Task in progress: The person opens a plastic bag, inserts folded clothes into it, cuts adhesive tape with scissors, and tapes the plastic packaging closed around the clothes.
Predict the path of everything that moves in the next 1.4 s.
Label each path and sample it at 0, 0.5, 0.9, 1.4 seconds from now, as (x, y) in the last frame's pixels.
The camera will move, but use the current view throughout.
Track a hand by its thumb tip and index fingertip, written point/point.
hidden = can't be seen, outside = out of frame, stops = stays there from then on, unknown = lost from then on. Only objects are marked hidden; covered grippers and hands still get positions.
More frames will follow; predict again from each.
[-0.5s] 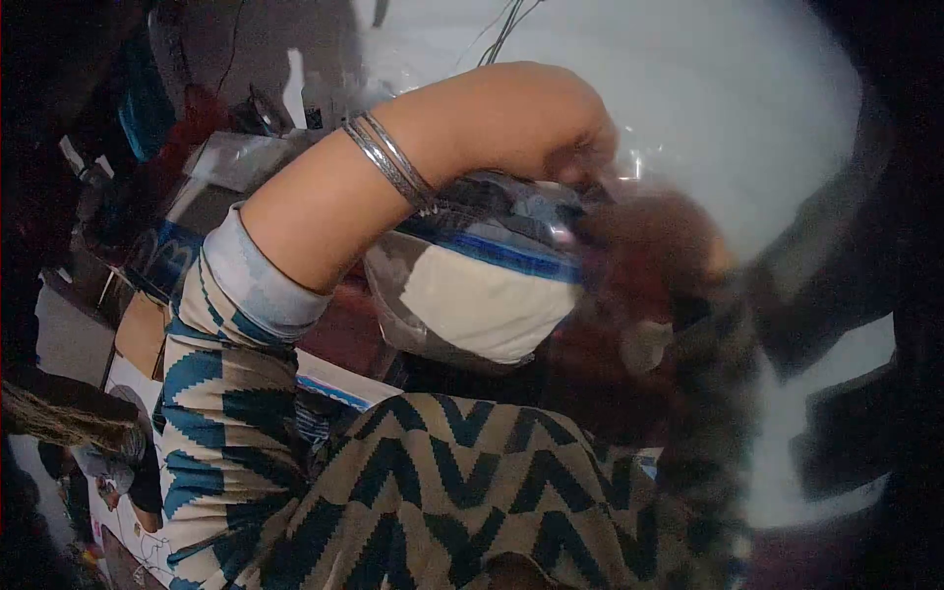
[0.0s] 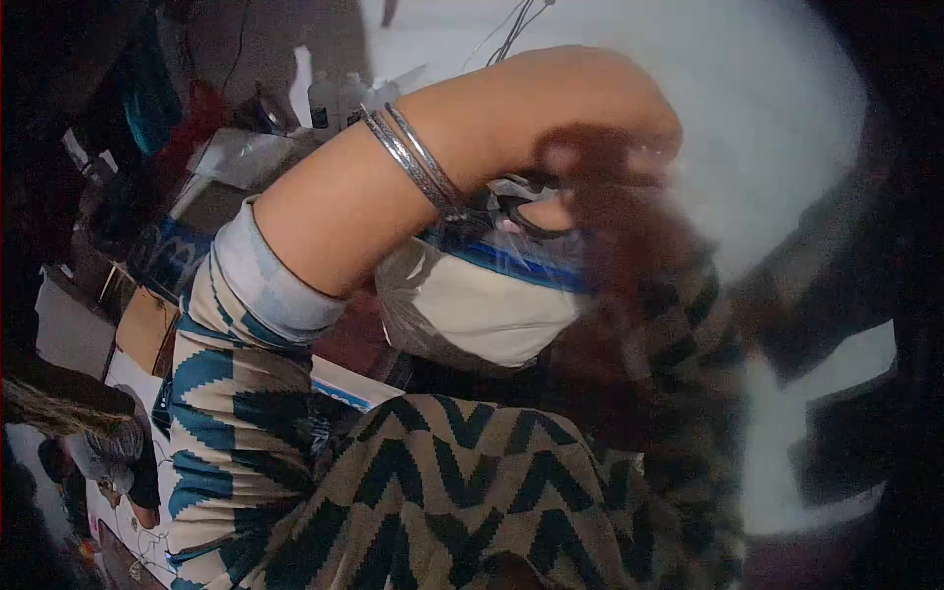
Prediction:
clear plastic bag of folded clothes: (484, 280) (454, 221) (437, 209) (469, 305)
black-handled scissors: (531, 209) (526, 226) (522, 239) (517, 254)
left hand: (635, 176)/(634, 155) (658, 223)/(653, 200) (702, 296)/(707, 248) (600, 151)/(595, 117)
right hand: (538, 203)/(521, 172) (492, 197)/(487, 165) (475, 201)/(471, 168) (504, 229)/(498, 190)

